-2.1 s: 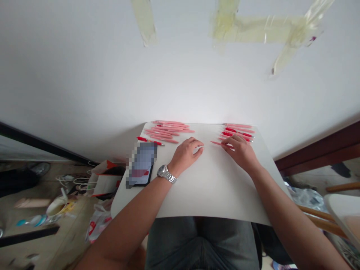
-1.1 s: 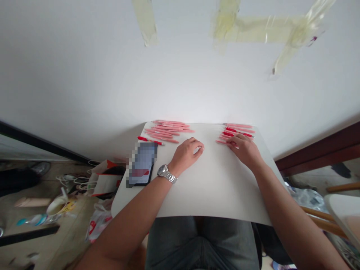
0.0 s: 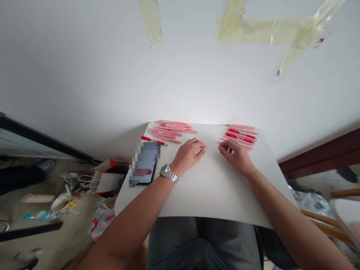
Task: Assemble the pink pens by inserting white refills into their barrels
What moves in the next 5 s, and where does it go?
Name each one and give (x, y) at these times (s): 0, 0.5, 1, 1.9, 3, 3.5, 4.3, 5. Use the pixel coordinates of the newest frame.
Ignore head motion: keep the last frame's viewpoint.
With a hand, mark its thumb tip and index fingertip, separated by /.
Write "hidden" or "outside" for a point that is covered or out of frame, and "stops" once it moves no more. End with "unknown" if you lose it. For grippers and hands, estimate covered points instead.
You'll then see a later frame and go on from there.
pink pen front barrel: (163, 138) (163, 138) hidden hidden (190, 134) (194, 133) (203, 139) (207, 143)
pink pen rear barrel: (175, 142) (175, 142) hidden hidden hidden (204, 146) (214, 148) (215, 151)
left hand: (205, 148)/(206, 150) (204, 148)/(205, 150) (189, 139)/(192, 139) (174, 142)/(179, 141) (196, 137)/(198, 135) (195, 132)/(192, 132) (203, 139)/(201, 137) (205, 140)/(211, 146)
right hand: (221, 148)/(221, 149) (218, 148)/(219, 151) (218, 147)/(220, 150) (219, 147)/(221, 150) (219, 148)/(220, 150) (218, 147)/(219, 150) (215, 151)/(213, 152) (217, 150)/(211, 160)

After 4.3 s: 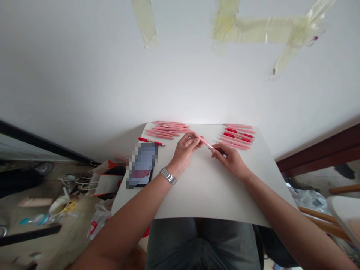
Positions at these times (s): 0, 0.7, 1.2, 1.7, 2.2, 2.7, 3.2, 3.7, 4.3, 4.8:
left hand: (200, 139)/(198, 137) (202, 141)/(208, 146) (202, 140)/(207, 142) (200, 139)/(204, 139) (200, 138)/(203, 139) (200, 138)/(202, 138) (200, 139)/(203, 137) (206, 144)/(207, 146) (201, 139)/(205, 142) (201, 138)/(203, 140)
right hand: (213, 151)/(211, 152) (214, 150)/(209, 159) (213, 152)/(210, 157) (213, 150)/(210, 154) (213, 150)/(213, 154) (211, 152)/(215, 149) (216, 147)/(213, 154) (215, 148)/(213, 154) (216, 147)/(211, 155) (213, 149)/(214, 152)

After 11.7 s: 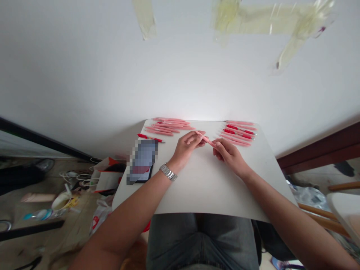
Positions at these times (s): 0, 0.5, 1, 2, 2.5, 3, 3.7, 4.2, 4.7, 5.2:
pink pen front barrel: (202, 137) (201, 136) (198, 134) (191, 131) (186, 129) (188, 131) hidden hidden hidden hidden
left hand: (203, 136)/(205, 136) (201, 135)/(204, 134) (200, 133)/(201, 132) (191, 128)/(194, 134) (185, 126)/(188, 132) (192, 132)/(192, 135) (189, 141)/(189, 139) (191, 141)/(189, 139) (192, 142)/(190, 140) (193, 141)/(191, 137)

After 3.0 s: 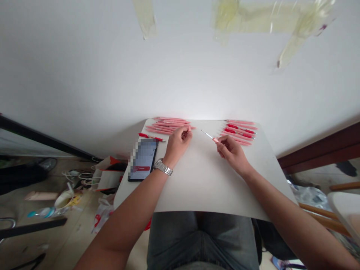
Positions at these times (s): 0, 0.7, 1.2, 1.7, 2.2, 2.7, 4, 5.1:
left hand: (193, 131)/(193, 134) (190, 140)/(190, 138) (191, 141)/(190, 138) (192, 141)/(190, 139) (193, 140)/(191, 136) (197, 133)/(198, 131) (198, 132)/(199, 131) (197, 135)/(193, 131)

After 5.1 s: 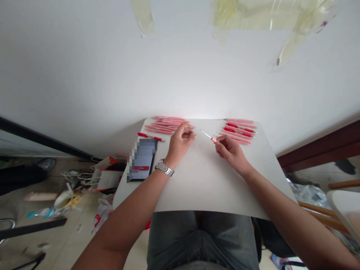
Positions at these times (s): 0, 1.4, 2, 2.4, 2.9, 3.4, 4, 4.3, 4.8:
white pen refill: (210, 138) (211, 138) (211, 138) (211, 138) (211, 138) (210, 139) (208, 138) (201, 133) (194, 134)
left hand: (196, 134)/(193, 130) (190, 141)/(192, 140) (190, 141)/(192, 139) (193, 136)/(197, 131) (201, 135)/(201, 133) (206, 139)/(205, 136) (202, 135)/(202, 134) (194, 129)/(195, 130) (190, 127)/(189, 131)

